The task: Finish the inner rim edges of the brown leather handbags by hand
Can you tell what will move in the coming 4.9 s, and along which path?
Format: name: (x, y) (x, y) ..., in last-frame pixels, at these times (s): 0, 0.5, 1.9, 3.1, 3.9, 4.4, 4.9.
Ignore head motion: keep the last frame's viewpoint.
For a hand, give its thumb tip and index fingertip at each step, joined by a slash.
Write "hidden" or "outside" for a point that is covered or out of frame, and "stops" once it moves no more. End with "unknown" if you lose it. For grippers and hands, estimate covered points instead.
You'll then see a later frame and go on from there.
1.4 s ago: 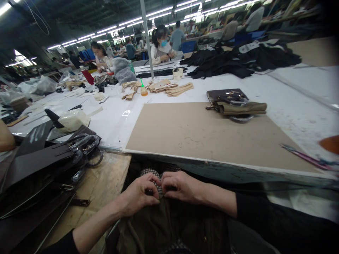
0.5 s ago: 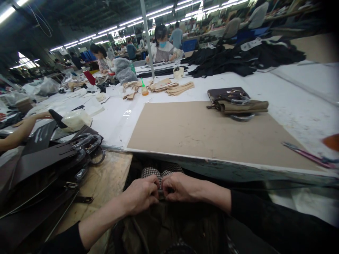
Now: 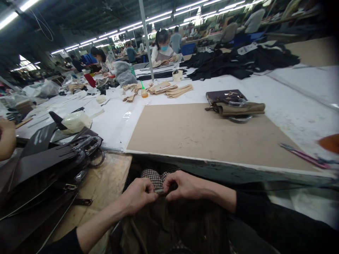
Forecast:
brown leather handbag with olive lining: (169, 224) (171, 222) (169, 222) (172, 220) (175, 224) (178, 222) (174, 222)
left hand: (155, 196)/(151, 198) (156, 196)/(152, 197) (157, 198)/(152, 186) (163, 199)/(162, 195) (164, 197)/(162, 193) (169, 195)/(166, 194) (166, 197)/(156, 183)
right hand: (169, 200)/(166, 194) (170, 193)/(167, 182) (168, 196)/(163, 186) (174, 199)/(171, 194) (176, 201)/(170, 191) (178, 200)/(175, 194) (172, 197)/(173, 194)

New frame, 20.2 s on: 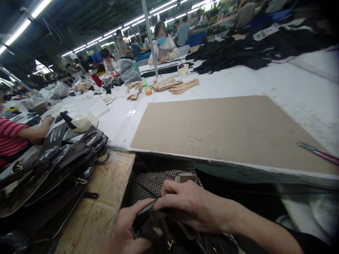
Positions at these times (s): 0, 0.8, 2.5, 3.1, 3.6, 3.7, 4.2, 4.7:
brown leather handbag with olive lining: (177, 231) (174, 225) (180, 213) (171, 216) (175, 222) (175, 224) (179, 214) (180, 214)
left hand: (156, 230)/(157, 201) (158, 221)/(163, 200) (159, 222)/(158, 200) (146, 202)/(148, 190) (165, 199)/(157, 201) (171, 195)/(165, 197) (172, 192)/(162, 199) (171, 191)/(162, 198)
right hand: (174, 216)/(157, 211) (172, 210)/(176, 210) (184, 178)/(189, 181) (176, 178)/(177, 183) (175, 186)/(175, 189) (176, 187)/(176, 189) (186, 186)/(188, 185) (187, 182)/(194, 185)

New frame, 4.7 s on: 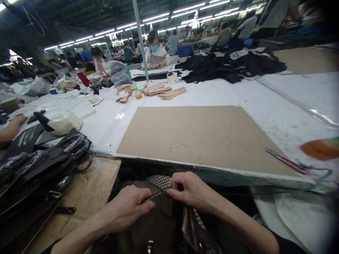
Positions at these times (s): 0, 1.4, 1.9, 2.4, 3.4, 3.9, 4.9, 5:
brown leather handbag with olive lining: (162, 227) (160, 213) (161, 248) outside (176, 235) (180, 226) (180, 237) (181, 237)
right hand: (170, 191)/(177, 194) (176, 205)/(169, 191) (181, 195)/(177, 184) unknown

